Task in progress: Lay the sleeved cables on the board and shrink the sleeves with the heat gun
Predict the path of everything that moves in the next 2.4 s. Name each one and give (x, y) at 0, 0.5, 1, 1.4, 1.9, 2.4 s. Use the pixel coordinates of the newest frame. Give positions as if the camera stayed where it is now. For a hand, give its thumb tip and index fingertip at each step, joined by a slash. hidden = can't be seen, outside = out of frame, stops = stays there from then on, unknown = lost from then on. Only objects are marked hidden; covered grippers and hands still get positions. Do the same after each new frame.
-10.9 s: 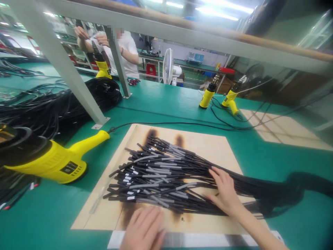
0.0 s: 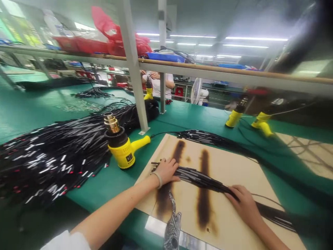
small bundle of sleeved black cables: (208, 182) (207, 176) (206, 174) (206, 172) (202, 171) (202, 172)
black cable with gray sleeve: hidden hidden hidden (198, 176) (192, 176) (185, 173)
left hand: (180, 180)/(176, 166) (181, 169)/(181, 158) (171, 167)/(174, 163) (170, 166)/(174, 164) (166, 165)/(174, 165) (167, 164)/(173, 163)
right hand: (227, 194)/(227, 187) (229, 190)/(231, 182) (247, 202)/(250, 198) (245, 206)/(251, 211) (230, 204)/(231, 207) (205, 196)/(203, 188)

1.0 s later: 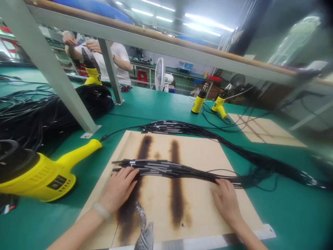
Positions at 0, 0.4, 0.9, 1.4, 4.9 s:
small bundle of sleeved black cables: (177, 170) (177, 169) (172, 170) (173, 176) (173, 176)
black cable with gray sleeve: hidden (169, 177) (162, 180) (154, 179) (137, 237)
left hand: (134, 179)/(138, 172) (133, 178)/(139, 172) (128, 179)/(139, 173) (129, 176)/(137, 171) outside/(121, 247)
right hand: (214, 187)/(215, 181) (213, 191)/(217, 193) (201, 195)/(202, 197) (178, 197)/(175, 189) unknown

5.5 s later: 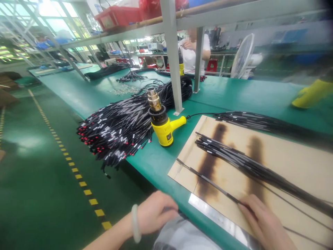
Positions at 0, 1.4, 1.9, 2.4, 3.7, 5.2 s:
black cable with gray sleeve: (214, 185) (217, 187) (225, 193) (226, 191) stops
black cable with gray sleeve: hidden hidden hidden hidden (227, 174) (227, 184)
left hand: (175, 212)/(174, 217) (188, 173)/(189, 167) (190, 167)/(188, 167) (187, 164)/(187, 164) (195, 150)/(198, 154) (182, 156)/(187, 161)

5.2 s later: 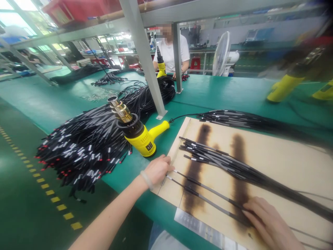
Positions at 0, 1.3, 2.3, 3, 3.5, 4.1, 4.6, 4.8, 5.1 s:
black cable with gray sleeve: hidden (218, 175) (209, 182) (213, 183) stops
black cable with gray sleeve: hidden hidden hidden hidden hidden (220, 168) (214, 171) stops
left hand: (166, 169)/(173, 173) (193, 151)/(193, 153) (167, 159)/(172, 160) (170, 164)/(177, 165) (168, 158)/(179, 158) (192, 156)/(192, 158) (186, 159)/(188, 162) (181, 157)/(182, 161) unknown
right hand: (249, 215)/(244, 209) (236, 192)/(234, 191) (233, 196)/(229, 193) (241, 200)/(236, 195) (249, 195)/(245, 189) (257, 187)/(256, 186) (243, 187)/(238, 181) (244, 187)/(239, 183) (240, 186)/(235, 183)

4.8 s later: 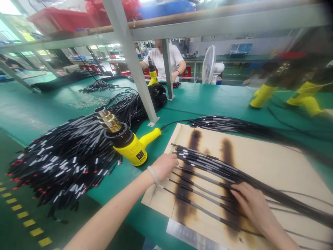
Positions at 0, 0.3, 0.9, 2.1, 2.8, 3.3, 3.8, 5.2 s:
black cable with gray sleeve: hidden hidden hidden hidden (211, 171) (212, 164) (211, 166) (206, 170)
right hand: (235, 193)/(231, 189) (231, 192)/(227, 188) (227, 190)/(223, 188) (233, 193)/(230, 192) (239, 186)/(235, 184) (238, 175)/(234, 174) (240, 178)/(239, 181) (223, 176)/(222, 180)

